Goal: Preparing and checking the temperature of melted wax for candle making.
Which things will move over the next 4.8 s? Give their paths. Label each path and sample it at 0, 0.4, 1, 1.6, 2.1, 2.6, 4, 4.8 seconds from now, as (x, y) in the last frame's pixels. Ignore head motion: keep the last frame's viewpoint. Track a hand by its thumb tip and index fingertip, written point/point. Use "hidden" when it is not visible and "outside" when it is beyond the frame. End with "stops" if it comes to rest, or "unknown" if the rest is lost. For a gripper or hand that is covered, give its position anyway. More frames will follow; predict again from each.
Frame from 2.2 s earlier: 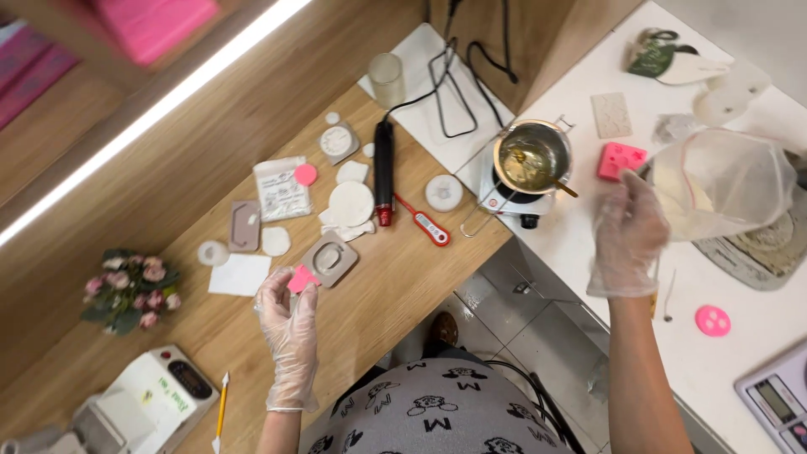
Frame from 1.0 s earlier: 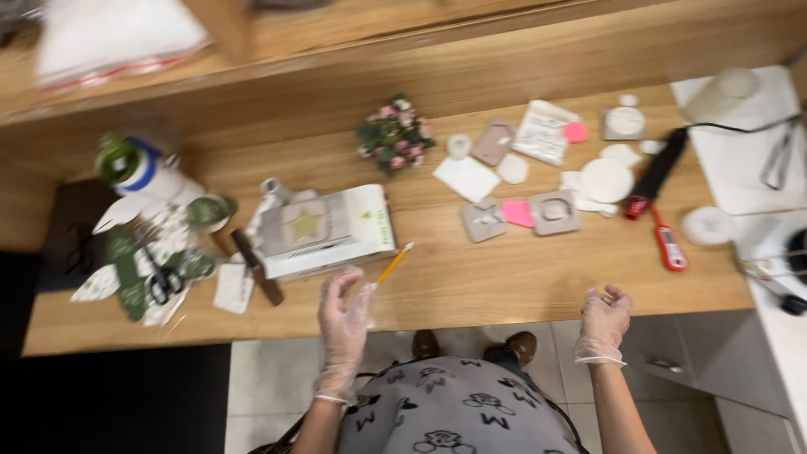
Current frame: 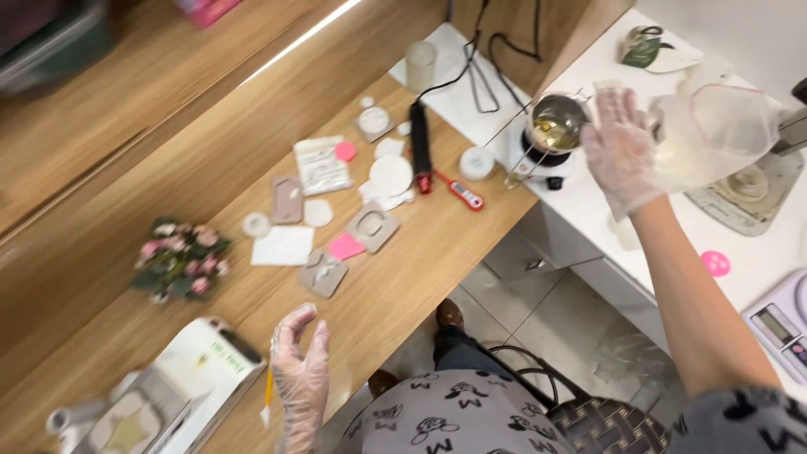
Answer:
red digital probe thermometer: (465, 194) (465, 194) (459, 189) (537, 249) (658, 76) (586, 66) (613, 71) (575, 78)
thin red probe cover: (441, 177) (441, 177) (446, 177) (460, 215) (428, 175) (455, 201) (457, 136) (454, 139)
left hand: (325, 330)/(313, 312) (393, 289)/(381, 271) (403, 281)/(389, 265) (487, 237)/(491, 211) (435, 182)/(426, 181) (467, 201)/(464, 215) (465, 143)/(473, 152) (464, 143)/(472, 156)
right hand: (589, 124)/(603, 88) (542, 113)/(553, 83) (449, 194)/(465, 193) (530, 264)/(524, 240) (664, 69)/(675, 54) (595, 50)/(587, 54) (626, 65)/(623, 60) (586, 64)/(573, 57)

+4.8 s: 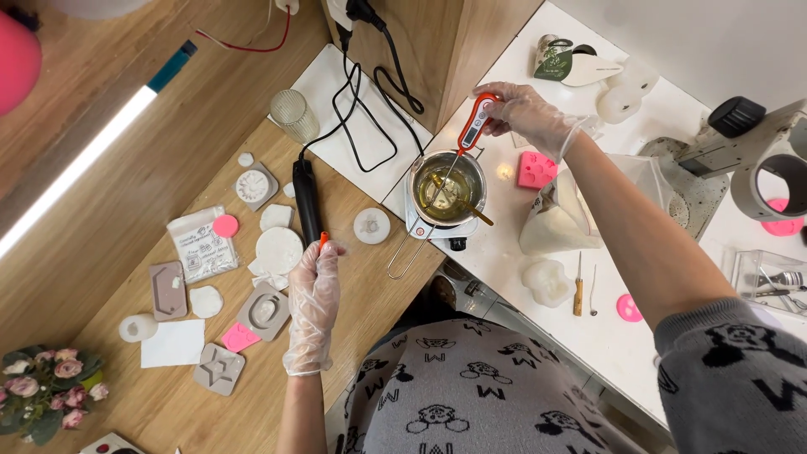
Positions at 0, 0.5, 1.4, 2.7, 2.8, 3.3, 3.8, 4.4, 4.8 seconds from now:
red digital probe thermometer: (477, 124) (472, 124) (471, 123) (449, 124) (449, 124) (437, 132) (466, 145) (454, 154) (468, 141)
thin red probe cover: (322, 242) (317, 246) (317, 246) (315, 250) (314, 250) (354, 178) (365, 147) (328, 208) (328, 227)
left hand: (332, 248)/(347, 256) (326, 250)/(344, 257) (328, 250)/(344, 256) (325, 255)/(340, 259) (324, 255)/(339, 262) (376, 173)/(360, 180) (371, 151)/(377, 154) (337, 188)/(352, 185) (338, 207)/(352, 203)
right hand: (486, 107)/(474, 96) (484, 102)/(469, 95) (485, 102)/(468, 95) (456, 109)/(462, 96) (455, 109)/(460, 97) (437, 116)/(450, 113) (484, 126)/(479, 122) (466, 169)/(463, 147) (482, 155)/(469, 139)

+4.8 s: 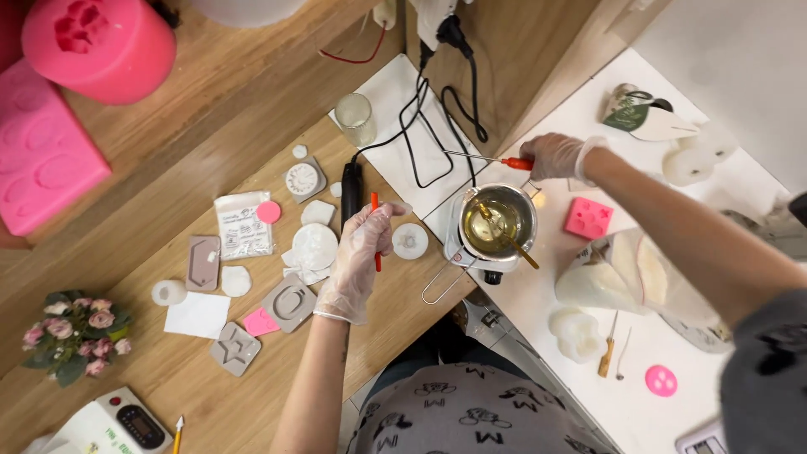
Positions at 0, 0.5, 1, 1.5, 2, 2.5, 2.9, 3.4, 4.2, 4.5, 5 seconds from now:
red digital probe thermometer: (520, 163) (582, 175) (520, 179) (497, 184) (492, 178) (487, 181) (481, 176) (473, 171) (558, 165) (562, 177) (572, 189)
thin red probe cover: (376, 230) (420, 204) (506, 171) (482, 173) (474, 170) (470, 174) (464, 170) (447, 176) (568, 142) (567, 144) (401, 184)
clear plastic bag of wax flakes: (630, 275) (630, 275) (630, 275) (657, 269) (682, 215) (604, 128) (591, 113) stops
left hand: (390, 211)/(404, 209) (439, 207)/(449, 210) (524, 204)/(525, 188) (517, 204)/(505, 187) (512, 199)/(496, 180) (502, 196)/(492, 180) (497, 190)/(485, 175) (472, 157)/(464, 170) (577, 163)/(563, 163) (579, 178)/(564, 169) (423, 182)/(432, 197)
right hand: (532, 180)/(521, 161) (593, 178)/(590, 166) (522, 189)/(525, 162) (688, 262)/(719, 271) (754, 192)/(738, 180) (650, 79)/(643, 71) (714, 112)/(714, 105) (651, 230)/(644, 224) (578, 192)/(594, 148) (571, 178)/(567, 167) (601, 178)/(585, 182)

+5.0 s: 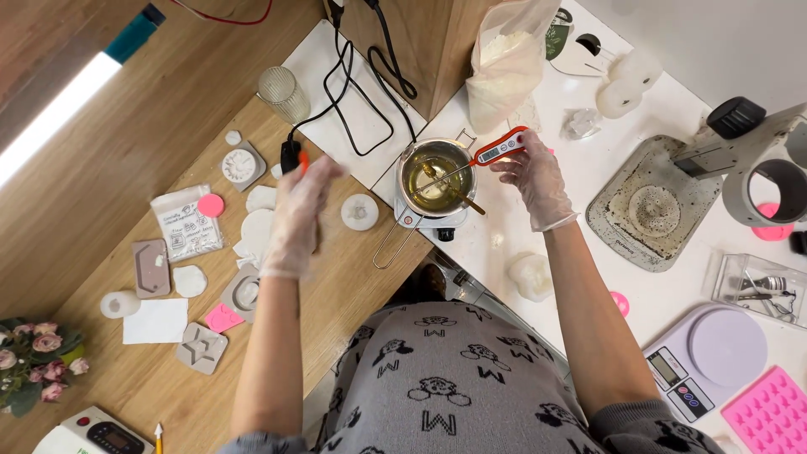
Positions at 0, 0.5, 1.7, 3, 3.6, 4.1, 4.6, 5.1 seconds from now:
red digital probe thermometer: (499, 148) (495, 153) (497, 150) (497, 150) (503, 149) (502, 158) (506, 170) (502, 172)
thin red probe cover: (304, 164) (287, 231) (280, 239) (311, 264) (321, 293) (322, 284) (322, 278) (326, 270)
left hand: (326, 159)/(343, 174) (296, 201)/(311, 213) (290, 211)/(306, 223) (333, 258)/(331, 284) (334, 294)/(337, 304) (340, 289)/(340, 302) (337, 283)/(339, 293) (341, 280)/(343, 288)
right hand: (525, 132)/(512, 139) (541, 131)/(509, 143) (517, 138)/(514, 136) (530, 130)/(516, 141) (534, 135)/(513, 140) (530, 139)/(523, 140) (526, 164)/(523, 159) (523, 167)/(519, 160)

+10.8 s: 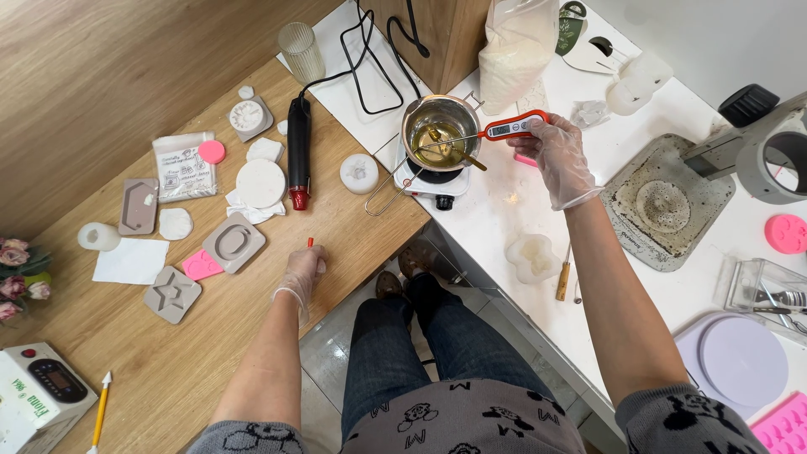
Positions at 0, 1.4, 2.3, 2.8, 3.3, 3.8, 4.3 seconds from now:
red digital probe thermometer: (513, 126) (516, 120) (563, 129) (564, 133) (590, 152) (553, 125) (473, 169)
thin red probe cover: (310, 243) (319, 243) (313, 266) (281, 261) (254, 200) (232, 177) (366, 139)
crumpled white tissue: (255, 211) (255, 211) (255, 211) (255, 211) (277, 211) (256, 135) (370, 66)
left hand: (329, 255)/(327, 266) (335, 255)/(335, 264) (328, 270)/(335, 279) (300, 254)/(306, 259) (256, 212)/(253, 217) (256, 164)/(238, 167) (393, 143)/(378, 138)
right hand: (532, 119)/(533, 114) (521, 120)/(530, 110) (580, 132)/(579, 125) (583, 133)/(581, 132) (608, 159)/(602, 155) (562, 131)/(556, 120) (491, 180)/(495, 177)

